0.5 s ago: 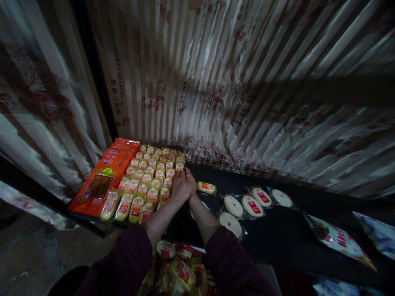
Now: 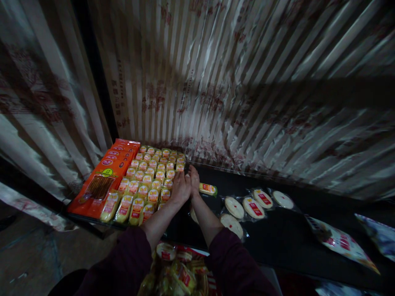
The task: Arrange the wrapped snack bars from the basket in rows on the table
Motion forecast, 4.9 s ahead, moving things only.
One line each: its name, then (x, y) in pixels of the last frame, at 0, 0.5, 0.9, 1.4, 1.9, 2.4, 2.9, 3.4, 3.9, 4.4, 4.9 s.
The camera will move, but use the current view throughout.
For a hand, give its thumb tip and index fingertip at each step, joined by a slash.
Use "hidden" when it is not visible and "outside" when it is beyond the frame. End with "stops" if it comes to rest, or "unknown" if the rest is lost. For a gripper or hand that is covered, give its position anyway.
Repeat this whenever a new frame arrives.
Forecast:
left hand: (189, 175)/(187, 171) (186, 175)/(185, 170) (186, 175)/(184, 171) (185, 175)/(186, 169) (186, 177)/(185, 171) (191, 179)/(190, 176) (189, 207)/(194, 207) (179, 241)/(185, 234) (180, 290)/(182, 287) outside outside/(181, 293)
right hand: (188, 172)/(188, 166) (191, 160)/(183, 161) (188, 160)/(181, 162) (188, 161)/(180, 164) (188, 163)/(182, 163) (194, 163)/(188, 165) (187, 185)/(183, 188) (178, 212)/(175, 211) (178, 249)/(172, 244) (187, 288)/(180, 266) (185, 284)/(178, 270)

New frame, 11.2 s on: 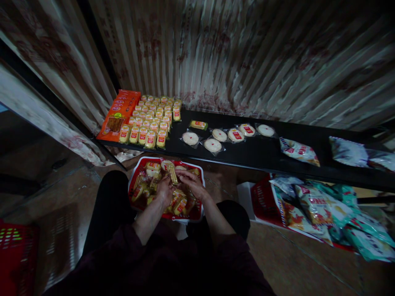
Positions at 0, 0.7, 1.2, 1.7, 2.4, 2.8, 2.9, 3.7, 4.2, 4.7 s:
yellow wrapped snack bar with red label: (172, 173) (172, 173) (173, 172) (179, 172) (177, 174) (179, 174) (179, 175) (178, 169) (176, 165) (177, 153)
left hand: (172, 178)/(172, 174) (172, 176)/(169, 174) (173, 179)/(171, 174) (176, 183)/(177, 175) (176, 183)/(175, 176) (177, 184)/(175, 180) (177, 184)/(175, 180) (174, 178)/(174, 174) (173, 175)/(173, 171) (173, 163)/(174, 160)
right hand: (180, 178)/(175, 172) (177, 178)/(176, 172) (177, 180)/(175, 173) (177, 179)/(174, 176) (178, 180)/(177, 170) (178, 183)/(176, 175) (177, 183)/(176, 176) (177, 178)/(179, 168) (175, 174)/(177, 164) (177, 160)/(178, 155)

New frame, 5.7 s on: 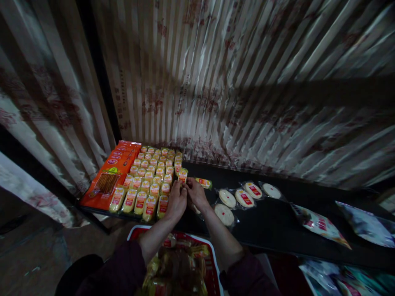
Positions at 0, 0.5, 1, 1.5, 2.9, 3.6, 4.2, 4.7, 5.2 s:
yellow wrapped snack bar with red label: (183, 176) (180, 172) (179, 171) stops
left hand: (183, 189)/(183, 180) (183, 185)/(183, 178) (186, 183)/(183, 175) (186, 183)/(184, 176) (183, 181)/(179, 173) (182, 180)/(177, 172) stops

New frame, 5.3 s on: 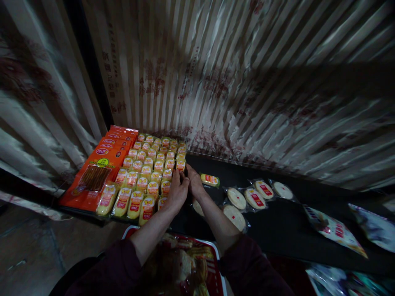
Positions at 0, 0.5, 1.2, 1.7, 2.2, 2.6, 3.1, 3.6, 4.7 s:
left hand: (187, 178)/(179, 167) (186, 178)/(178, 168) (187, 178)/(179, 168) (189, 181)/(181, 170) (188, 180)/(181, 169) (188, 180)/(181, 169) (189, 182)/(184, 170) (192, 201)/(189, 184) outside/(152, 269)
right hand: (181, 172)/(182, 165) (182, 173)/(182, 166) (181, 174)/(180, 163) (184, 175)/(185, 163) (185, 175)/(181, 164) (184, 173)/(182, 164) (185, 175)/(184, 165) (189, 188)/(182, 177) outside/(166, 283)

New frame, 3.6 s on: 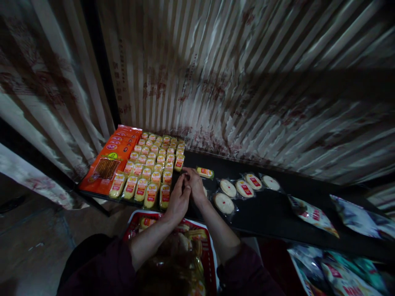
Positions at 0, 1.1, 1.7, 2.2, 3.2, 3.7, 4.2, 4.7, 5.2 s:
yellow wrapped snack bar with red label: hidden hidden (158, 270) (159, 274) (162, 263) (164, 261) (170, 264) (173, 265) (169, 267)
left hand: (188, 186)/(186, 174) (154, 266)/(155, 244) outside/(133, 261) (147, 287)/(149, 256) (154, 261)/(155, 247) (158, 274)/(158, 254) outside/(172, 274) outside/(170, 272) (165, 290)/(167, 270)
right hand: (187, 177)/(181, 169) (172, 269)/(167, 255) outside/(181, 269) (167, 289)/(174, 262) (169, 286)/(172, 258) (169, 295)/(169, 265) (174, 289)/(171, 264) (175, 285)/(176, 259) (174, 285)/(175, 261)

